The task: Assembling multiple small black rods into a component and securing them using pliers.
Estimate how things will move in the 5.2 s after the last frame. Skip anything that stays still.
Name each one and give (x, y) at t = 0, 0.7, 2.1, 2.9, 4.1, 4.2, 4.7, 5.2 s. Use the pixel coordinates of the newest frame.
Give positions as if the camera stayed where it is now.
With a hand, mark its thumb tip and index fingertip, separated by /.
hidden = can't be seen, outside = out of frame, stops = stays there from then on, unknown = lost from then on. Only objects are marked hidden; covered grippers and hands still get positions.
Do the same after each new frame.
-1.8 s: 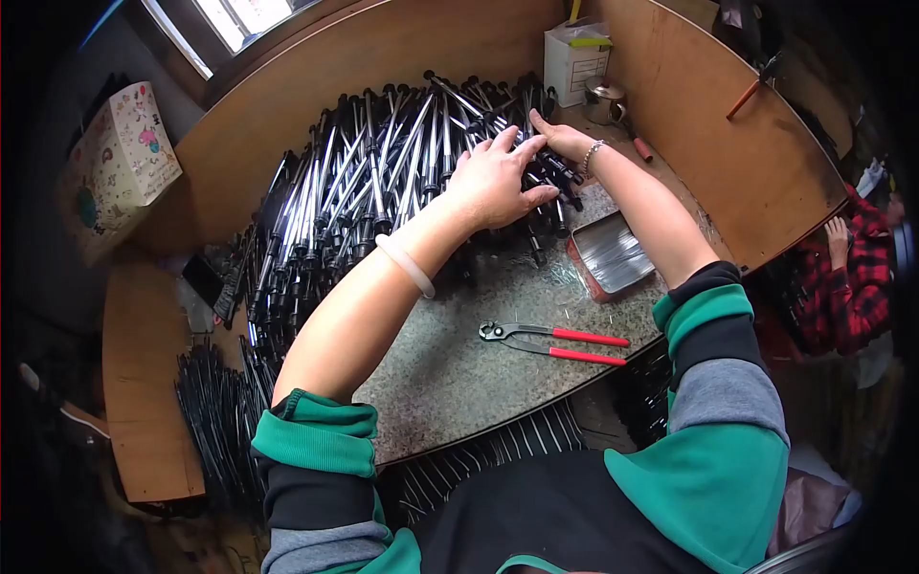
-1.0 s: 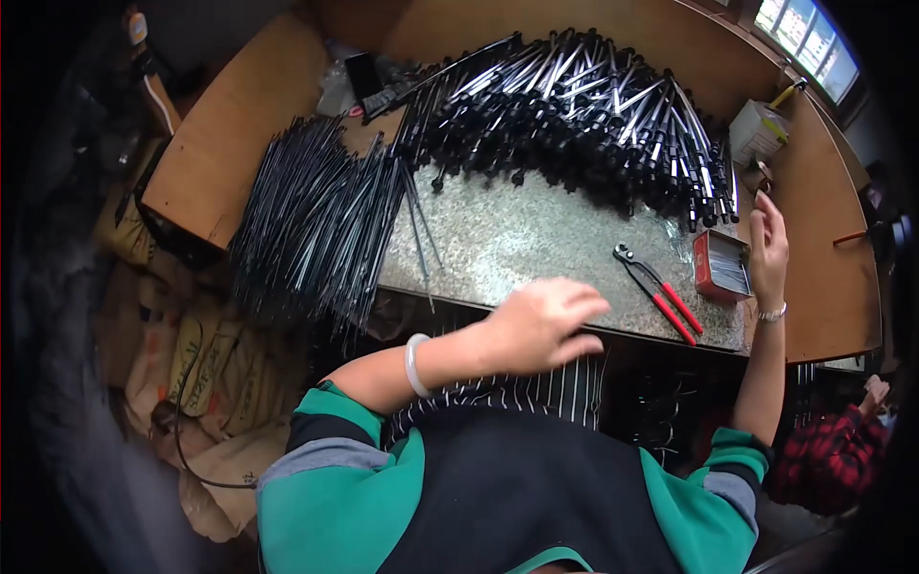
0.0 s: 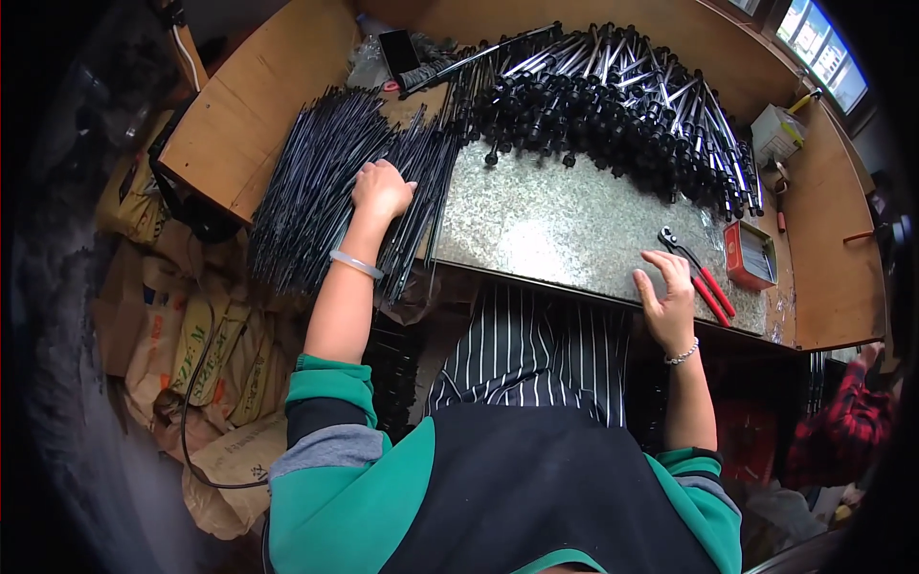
bundle of black umbrella ribs: hidden (456, 146) (531, 197) (644, 294) (712, 254) (707, 253) (636, 230) (637, 229)
left hand: (411, 182)/(381, 169) (470, 146)/(456, 126) (531, 216)/(519, 184) (634, 348)/(660, 357) (547, 328)/(570, 342) (562, 333)/(579, 356) (611, 246)/(603, 205) (625, 200)/(624, 148)
right hand: (639, 274)/(646, 256) (581, 250)/(603, 197) (766, 337)/(749, 345) (710, 281)/(684, 241) (727, 300)/(707, 276) (716, 298)/(695, 276) (648, 318)/(631, 306) (642, 323)/(624, 313)

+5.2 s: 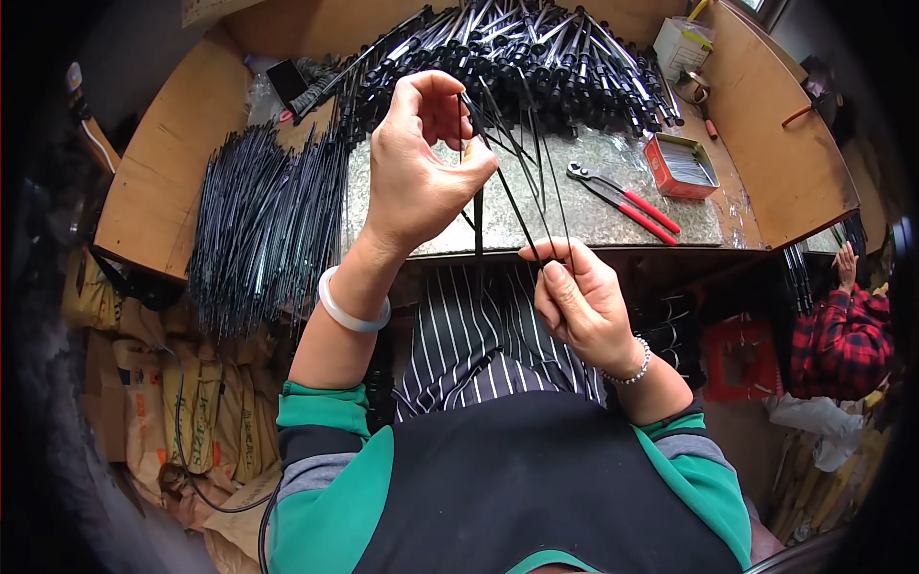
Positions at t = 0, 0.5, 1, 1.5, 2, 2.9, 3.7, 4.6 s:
bundle of black umbrella ribs: (503, 165) (542, 179) (568, 113) (459, 126) (459, 117) (461, 128) (521, 144) (540, 148)
left hand: (481, 141)/(459, 90) (528, 124)/(455, 13) (468, 270)/(443, 242) (406, 314)/(428, 330) (338, 294)/(323, 295) (479, 360)/(486, 379) (494, 108)/(468, 59) (529, 131)/(494, 77)
right hand: (547, 262)/(526, 259) (579, 288)/(543, 270) (678, 224)/(643, 184) (509, 211)/(494, 178) (516, 195)/(492, 165) (498, 217)/(483, 203) (577, 256)/(553, 239) (587, 255)/(571, 252)

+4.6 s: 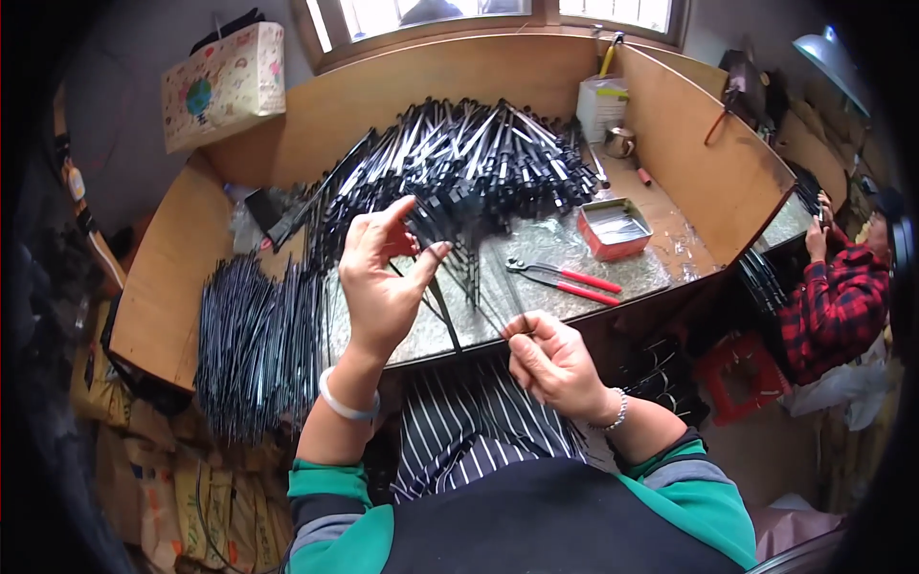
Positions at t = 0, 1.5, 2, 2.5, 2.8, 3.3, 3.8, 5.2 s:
bundle of black umbrella ribs: (457, 258) (470, 242) (475, 243) (495, 299) (492, 308) (498, 306) stops
left hand: (446, 247)/(410, 208) (493, 256)/(403, 170) (454, 192)/(475, 196) (498, 283)/(500, 278) (491, 301)/(497, 275) (493, 322)/(498, 302) (503, 308)/(533, 299) (511, 312)/(542, 300)
right hand: (514, 336)/(502, 337) (553, 310)/(514, 299) (568, 354)/(548, 354) (547, 351)/(545, 339) (484, 307)/(478, 293) (489, 303)/(485, 294) (505, 303)/(492, 286) (557, 300)/(548, 288)

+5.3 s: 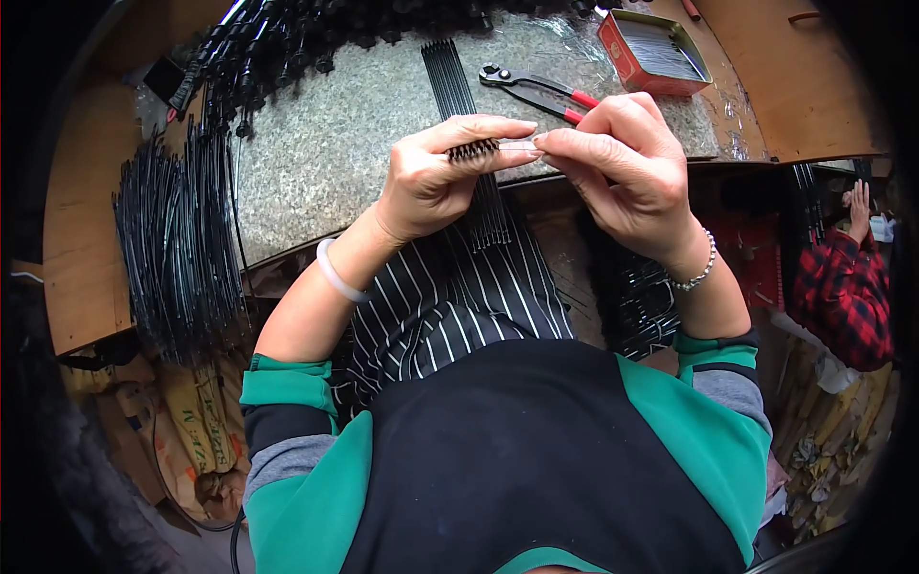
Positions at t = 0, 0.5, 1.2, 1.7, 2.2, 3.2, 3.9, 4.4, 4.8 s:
bundle of black umbrella ribs: (467, 148) (468, 151) (472, 155) (468, 150) (469, 150) (485, 244) (424, 282) (417, 278) (413, 281)
thin silver wire: (517, 145) (509, 150) (510, 164) (479, 169) (456, 174) (522, 355) (361, 408) (345, 405) (342, 407)
thin silver wire: hidden hidden hidden hidden hidden hidden (664, 43) (526, 166) (518, 166)
left hand: (481, 162)/(535, 153) (484, 167)/(538, 159) (489, 175)/(526, 165) (508, 189)/(522, 171) (505, 200)/(516, 169) (505, 297)/(529, 242) (438, 357)/(452, 287) (429, 359)/(440, 280) (424, 367)/(435, 284)
right hand: (562, 158)/(548, 138) (550, 154)/(532, 135) (518, 177)/(496, 139) (530, 176)/(485, 155) (495, 189)/(467, 165) (661, 44)/(665, 37) (676, 47)/(679, 43) (549, 185)/(544, 172) unknown

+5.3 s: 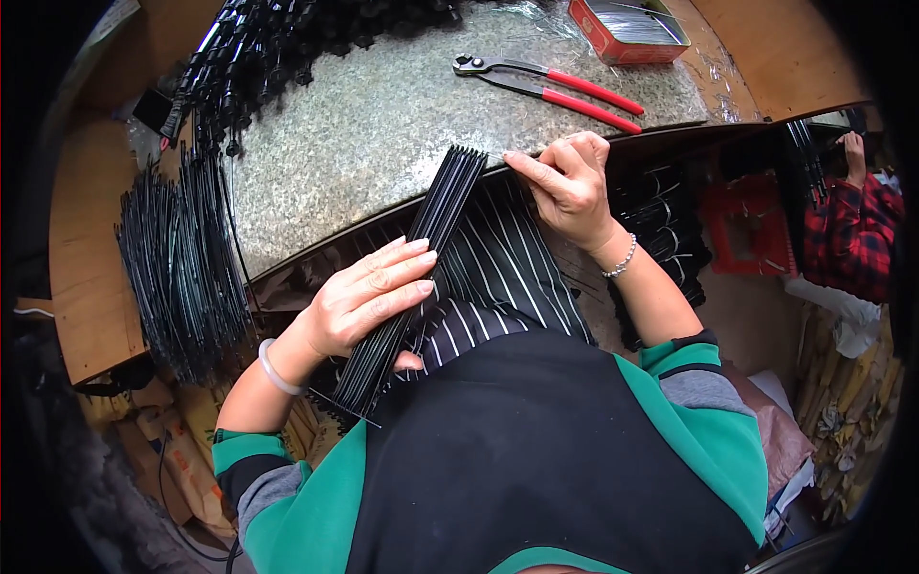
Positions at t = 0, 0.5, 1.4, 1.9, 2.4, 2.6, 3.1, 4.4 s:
bundle of black umbrella ribs: (409, 278) (411, 280) (415, 283) (416, 290) (417, 279) (407, 286) (370, 286) (574, 97)
thin silver wire: (346, 409) (349, 410) (355, 411) (359, 417) (350, 407) (350, 402) hidden (559, 9)
thin silver wire: (492, 155) (482, 154) (477, 154) (471, 157) (490, 161) (482, 161) (477, 200) (526, 218)
right hand: (529, 172)/(509, 158) (522, 174)/(500, 157) (519, 174)/(497, 156) (516, 175)/(493, 159) (513, 222)/(525, 179) (520, 209)/(524, 199) (581, 198)/(587, 193) (525, 137)/(496, 127)

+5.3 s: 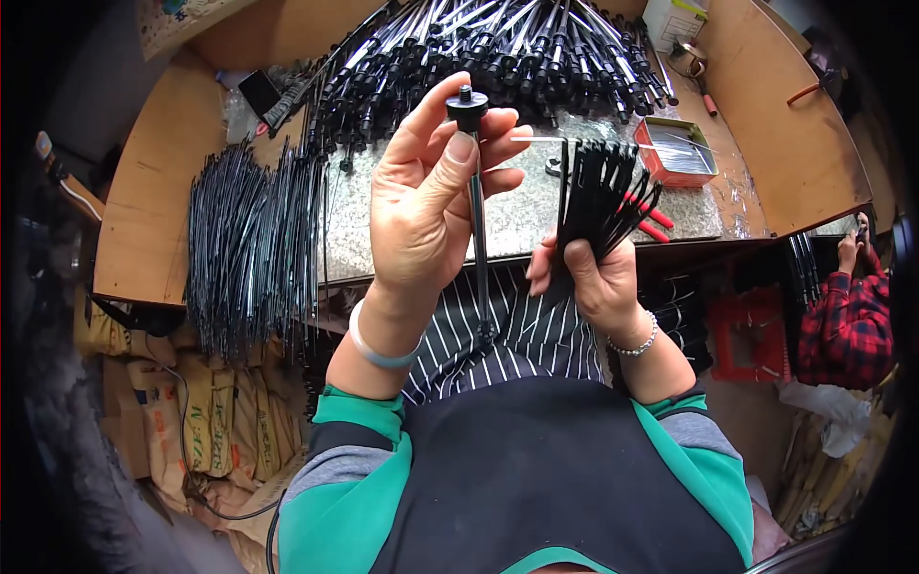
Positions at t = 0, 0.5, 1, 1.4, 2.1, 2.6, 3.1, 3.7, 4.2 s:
bundle of black umbrella ribs: (592, 212) (553, 203) (541, 211) (540, 209) (534, 218) (529, 220) (529, 219) (534, 228) (531, 230)
thin silver wire: (586, 142) (540, 127) (541, 145) (553, 139) (567, 161) (553, 157) (543, 158) (554, 157) (541, 161)
metal umbrella shaft with black cap: (477, 208) (502, 222) (512, 228) (519, 235) (521, 235) (519, 238) (522, 230) (531, 236) (531, 239)
left hand: (463, 142)/(462, 76) (490, 158)/(483, 100) (482, 154)/(506, 120) (489, 139)/(534, 126) (511, 162)/(511, 133) (493, 159)/(513, 140) (510, 167)/(518, 140) (507, 166)/(522, 139) (490, 167)/(524, 147)
right hand: (560, 248)/(535, 239) (534, 236)/(513, 238) (534, 228)/(510, 217) (533, 226)/(508, 210) (534, 223)/(525, 211) (534, 219)/(519, 211) (527, 229)/(546, 200) (541, 217)/(545, 202) (542, 218)/(538, 211)

